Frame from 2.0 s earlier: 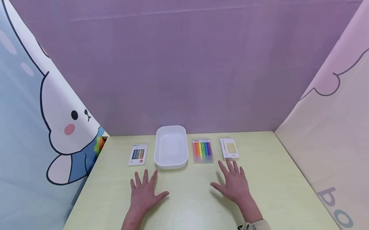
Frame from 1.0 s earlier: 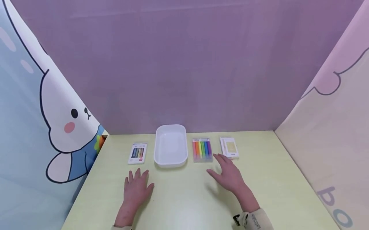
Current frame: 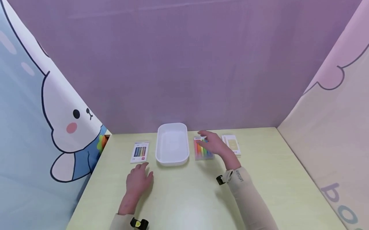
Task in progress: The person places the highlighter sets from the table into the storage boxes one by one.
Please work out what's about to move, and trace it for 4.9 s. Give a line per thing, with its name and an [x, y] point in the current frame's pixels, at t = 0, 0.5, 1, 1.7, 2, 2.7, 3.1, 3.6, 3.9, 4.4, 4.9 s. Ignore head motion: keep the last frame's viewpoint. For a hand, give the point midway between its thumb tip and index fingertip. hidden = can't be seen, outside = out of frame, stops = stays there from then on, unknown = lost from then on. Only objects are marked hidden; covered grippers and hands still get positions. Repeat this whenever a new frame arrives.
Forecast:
white box of muted-color highlighters: [140, 152] [140, 152] [140, 152] [140, 152] [140, 152] [140, 152] [140, 152] [140, 152] [140, 152] [141, 148] [145, 141]
left hand: [148, 168] [148, 167] [147, 163] [149, 162] [145, 161] [143, 152] [143, 150] [142, 150] [140, 153] [139, 151] [144, 144]
right hand: [196, 137] [188, 136] [183, 136] [185, 139] stops

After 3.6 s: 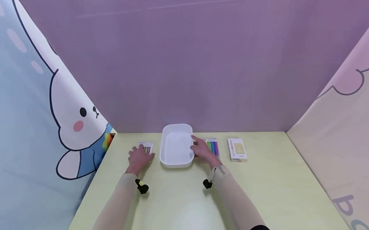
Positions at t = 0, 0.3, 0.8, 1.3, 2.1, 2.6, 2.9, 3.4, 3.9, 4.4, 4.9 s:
white box of muted-color highlighters: [146, 151] [146, 151] [145, 148] [150, 141] [165, 136] [173, 137] [175, 138] [178, 147] stops
left hand: [146, 150] [144, 153] [143, 151] [149, 144] [164, 138] [173, 138] [174, 140] [172, 139] [165, 142] [160, 143] [160, 143]

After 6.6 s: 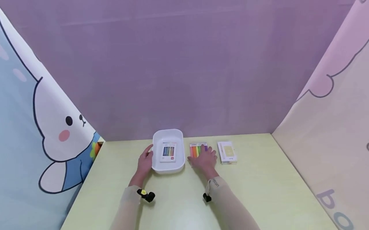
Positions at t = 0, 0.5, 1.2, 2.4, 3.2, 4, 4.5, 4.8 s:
clear pack of rainbow highlighters: [198, 153] [198, 153] [198, 150] [176, 141] [170, 146] [170, 153] stops
right hand: [195, 150] [194, 153] [194, 148] [171, 139] [163, 144] [178, 140] [194, 141] [202, 142]

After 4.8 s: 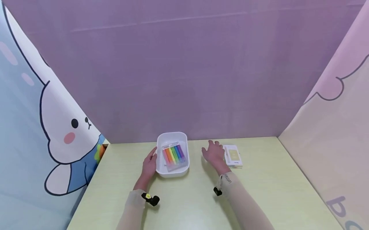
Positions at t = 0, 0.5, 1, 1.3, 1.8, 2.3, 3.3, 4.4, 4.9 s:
white highlighter box with yellow panel: [233, 156] [233, 156] [233, 156] [231, 154] [232, 154] [229, 154] [206, 145] [181, 147] [174, 147]
right hand: [206, 144] [223, 145] [229, 152] [228, 153] [230, 157] [227, 155] [203, 144] [178, 147] [170, 147]

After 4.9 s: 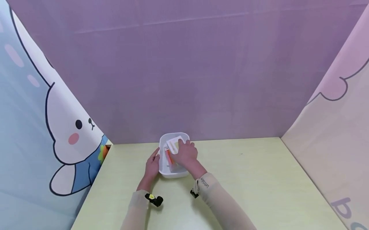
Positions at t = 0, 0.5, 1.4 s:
white highlighter box with yellow panel: [178, 146] [176, 148] [177, 157]
right hand: [173, 146] [172, 147] [181, 148]

